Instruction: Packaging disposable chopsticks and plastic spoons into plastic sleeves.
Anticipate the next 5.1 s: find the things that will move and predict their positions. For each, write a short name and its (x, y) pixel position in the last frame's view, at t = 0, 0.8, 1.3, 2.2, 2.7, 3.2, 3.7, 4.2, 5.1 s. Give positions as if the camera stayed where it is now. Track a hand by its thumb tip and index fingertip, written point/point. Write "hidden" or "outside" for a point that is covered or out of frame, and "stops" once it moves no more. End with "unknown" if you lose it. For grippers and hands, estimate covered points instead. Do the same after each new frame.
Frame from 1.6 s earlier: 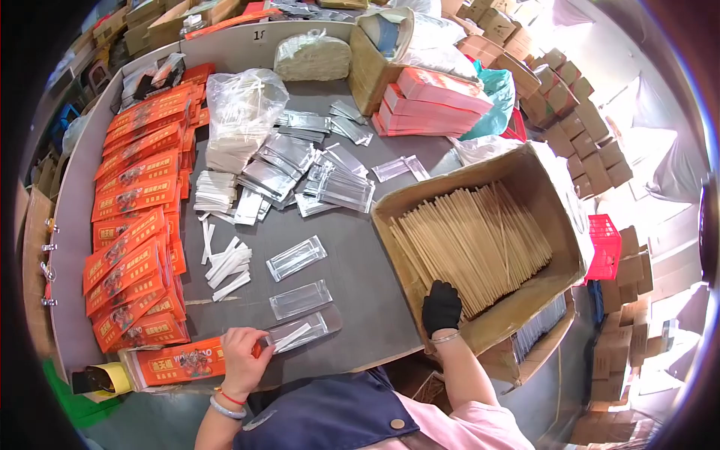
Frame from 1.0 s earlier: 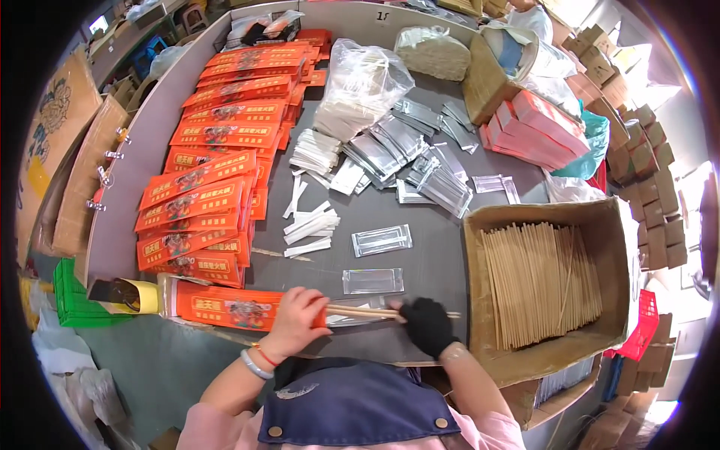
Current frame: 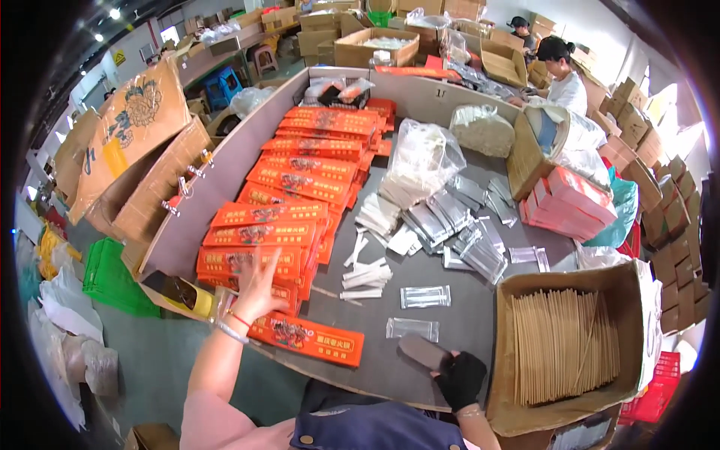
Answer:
flat metal guide blade: (433, 357) (432, 364) (434, 357) (390, 356) (390, 356) (390, 356) (390, 356) (418, 349) (394, 362)
pile of orange sleeves: (263, 247) (301, 167) (289, 220) stops
orange printed sleeve: (302, 336) (302, 336) (302, 336) (302, 336) (302, 336) (302, 336) (303, 334) (313, 334) (262, 263)
pair of wooden chopsticks: hidden hidden hidden hidden hidden (521, 334) (410, 365) hidden hidden
clear plastic spoon packet: (412, 328) (412, 328) (412, 328) (412, 328) (412, 328) (417, 332) (384, 353) hidden hidden
white wrapped toothpick: hidden hidden hidden hidden (362, 293) (411, 334) hidden hidden hidden
left hand: (282, 302)/(279, 251) (332, 202)/(323, 155) (344, 307)/(341, 292) (357, 312)/(352, 294) (354, 295)/(354, 289) (399, 337)/(398, 327) (360, 371)/(364, 340) (371, 362)/(387, 342) (361, 356)/(340, 316)
right hand: (431, 377)/(450, 357) (432, 380)/(448, 364) (434, 374)/(453, 354) (451, 353)/(470, 338) (518, 373)/(524, 372) (526, 366)/(529, 362) (428, 371)/(424, 362) (384, 367)/(398, 340) (371, 376)/(383, 348)

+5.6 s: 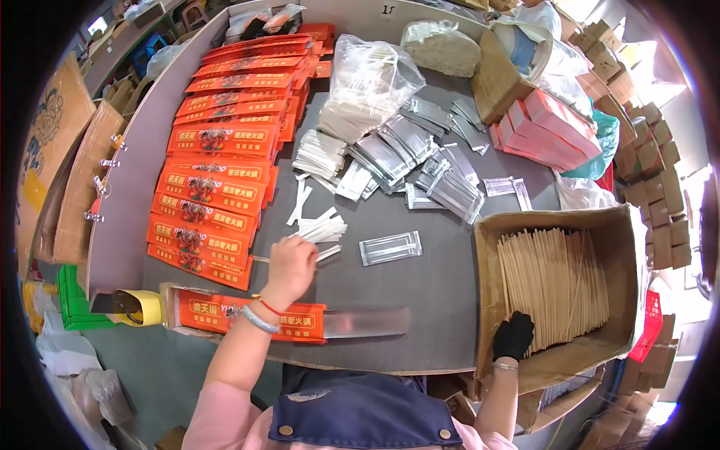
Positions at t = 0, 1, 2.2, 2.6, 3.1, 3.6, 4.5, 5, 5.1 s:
flat metal guide blade: (362, 323) (362, 323) (389, 316) (368, 329) (361, 318) (361, 318) (393, 307) (397, 310) (393, 314)
orange printed sleeve: (250, 316) (253, 317) (199, 246) (199, 246) (199, 246) (199, 246) (199, 246) hidden hidden
orange printed sleeve: hidden hidden (249, 320) (252, 318) (250, 316) (250, 316) (273, 316) (197, 226) (197, 226)
clear plastic spoon packet: (389, 247) (363, 322) hidden hidden hidden hidden hidden hidden hidden
clear plastic spoon packet: hidden (382, 256) (382, 256) (382, 256) (382, 256) (384, 274) hidden hidden hidden
white wrapped toothpick: hidden (317, 257) (317, 257) (317, 257) (341, 257) hidden hidden hidden hidden
left hand: (315, 257)/(313, 255) (336, 336)/(334, 312) (311, 312)/(290, 276) (329, 329)/(292, 284) (332, 265)/(329, 260) (371, 290)/(367, 277) (343, 325)/(355, 298) (309, 306)/(289, 270) (329, 326)/(296, 286)
right hand: (505, 321)/(511, 321) (423, 334)/(419, 320) (397, 338)/(416, 309) (358, 347)/(371, 319) (503, 320)/(513, 317) (504, 322)/(509, 320) (346, 337)/(354, 300) (399, 330)/(416, 301) (398, 333)/(413, 303)

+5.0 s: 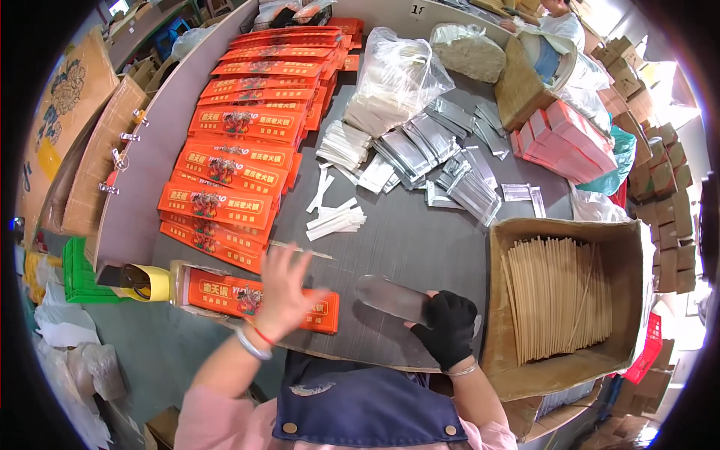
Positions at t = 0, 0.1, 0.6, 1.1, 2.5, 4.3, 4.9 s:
flat metal guide blade: (409, 305) (404, 309) (358, 314) (376, 317) (376, 317) (371, 314) (376, 312)
orange printed sleeve: (261, 300) (263, 302) (264, 298) (259, 299) (266, 302) (221, 192) (221, 192)
bunch of clear spoon packets: (472, 195) (472, 195) (472, 195) (455, 185) (419, 253) stops
left hand: (323, 293)/(307, 255) (341, 315)/(311, 272) (333, 310)/(311, 269) (320, 249)/(316, 230) (353, 324)/(356, 305) (336, 300)/(314, 263) (325, 248)/(324, 242)
right hand: (410, 325)/(430, 297) (408, 328)/(426, 299) (357, 321)/(366, 283) (441, 201)/(464, 177) (472, 316)/(469, 302) (357, 330)/(369, 301) (515, 323)/(527, 317)

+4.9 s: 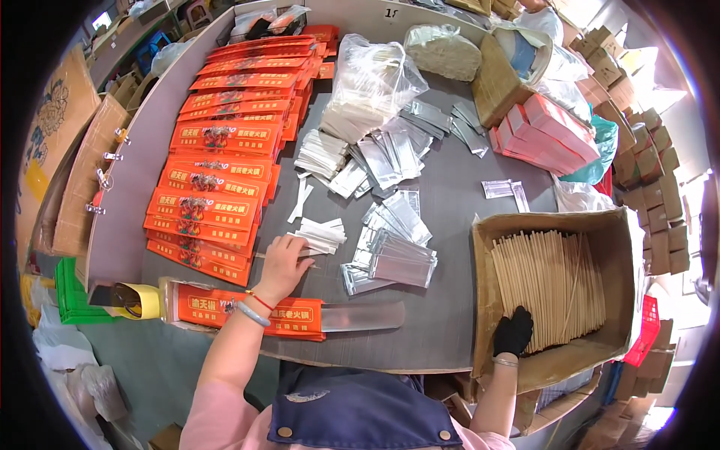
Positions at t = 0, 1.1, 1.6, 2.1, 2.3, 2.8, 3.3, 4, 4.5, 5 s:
flat metal guide blade: (359, 316) (359, 316) (359, 316) (373, 324) (402, 301) (365, 328) (356, 315) stops
orange printed sleeve: (250, 313) (250, 313) (257, 317) (263, 318) (219, 230) (199, 206) stops
pair of wooden chopsticks: hidden (462, 283) (362, 318) hidden hidden hidden hidden hidden hidden hidden
pair of wooden chopsticks: hidden hidden hidden hidden hidden hidden hidden hidden (516, 268) (478, 247)
clear plastic spoon packet: hidden (377, 313) (358, 325) hidden hidden hidden hidden hidden hidden hidden
left hand: (307, 258)/(305, 252) (366, 310)/(362, 302) (338, 341)/(340, 304) (333, 331)/(344, 320) (280, 278)/(282, 257) (326, 323)/(294, 281) (301, 256)/(299, 252) (380, 266)/(388, 252) (376, 269)/(384, 253) (378, 264)/(382, 253)
right hand: (505, 318)/(517, 310) (480, 305)/(479, 297) (394, 323)/(393, 312) (370, 335)/(382, 302) (400, 331)/(418, 301) (364, 344)/(374, 311) (495, 308)/(510, 303) (495, 314)/(502, 312) (509, 302)/(513, 302) (476, 294)/(481, 290)

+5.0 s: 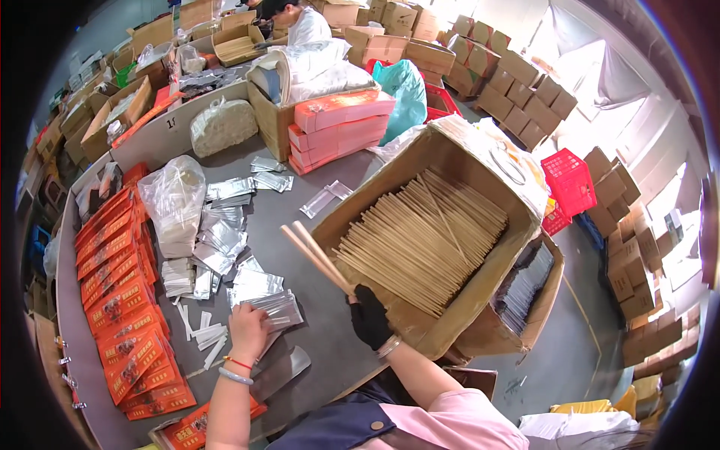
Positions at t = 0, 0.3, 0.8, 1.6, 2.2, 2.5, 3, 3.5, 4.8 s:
flat metal guide blade: (280, 372) (280, 372) (280, 372) (296, 347) (304, 367) (288, 376) (288, 371) (288, 371) (292, 358)
orange printed sleeve: (202, 425) (202, 425) (208, 422) (156, 383) (156, 411) stops
pair of wooden chopsticks: (323, 262) (294, 298) (292, 372) hidden hidden hidden hidden hidden hidden
clear plastic spoon packet: hidden (274, 331) (279, 377) hidden hidden hidden hidden hidden hidden
left hand: (268, 329)/(264, 319) (263, 342)/(262, 339) (273, 407)/(249, 383) (205, 379)/(198, 368) (270, 394)/(224, 381) (265, 393)/(225, 377) (239, 348)/(235, 344) (271, 347)/(265, 339) (277, 391)/(271, 370)
right hand: (350, 297)/(353, 290) (331, 313)/(329, 304) (325, 358)/(314, 350) (310, 367)/(301, 337) (317, 378)/(302, 348) (286, 397)/(270, 370) (402, 288)/(409, 283) (388, 285)/(390, 279) (290, 389)/(277, 360)

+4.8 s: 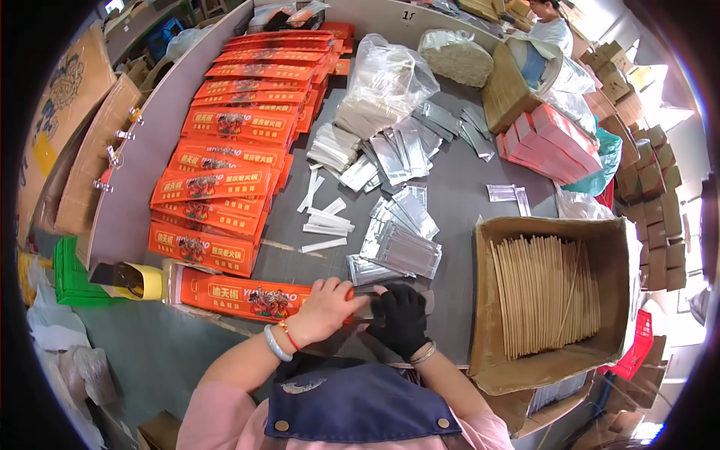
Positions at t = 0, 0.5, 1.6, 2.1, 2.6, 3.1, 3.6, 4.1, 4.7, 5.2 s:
flat metal guide blade: (394, 304) (392, 310) (369, 312) (369, 312) (369, 312) (369, 312) (377, 309) (389, 310) (364, 314) (364, 314)
orange printed sleeve: (270, 300) (207, 211) stops
orange printed sleeve: hidden (256, 298) (257, 301) (257, 301) (257, 301) (268, 299) (271, 302) (206, 192) stops
pair of wooden chopsticks: hidden hidden hidden (535, 293) (425, 279) (363, 305) hidden hidden hidden hidden
clear plastic spoon packet: hidden hidden hidden (401, 254) (383, 302) (361, 310) hidden hidden hidden hidden
left hand: (347, 318)/(362, 298) (324, 304)/(302, 262) (374, 258)/(374, 253) (388, 265)/(395, 248) (365, 302)/(363, 290) (340, 330)/(345, 297) (341, 324)/(355, 313) (331, 312)/(304, 270) (326, 242)/(321, 225) (392, 256)/(393, 246)
right hand: (362, 326)/(376, 294) (393, 328)/(410, 298) (496, 313)/(503, 313) (511, 313)/(515, 308) (460, 304)/(462, 290) (387, 313)/(388, 302) (368, 327)/(380, 293) (399, 331)/(416, 300) (450, 303)/(466, 290) (502, 317)/(511, 312)

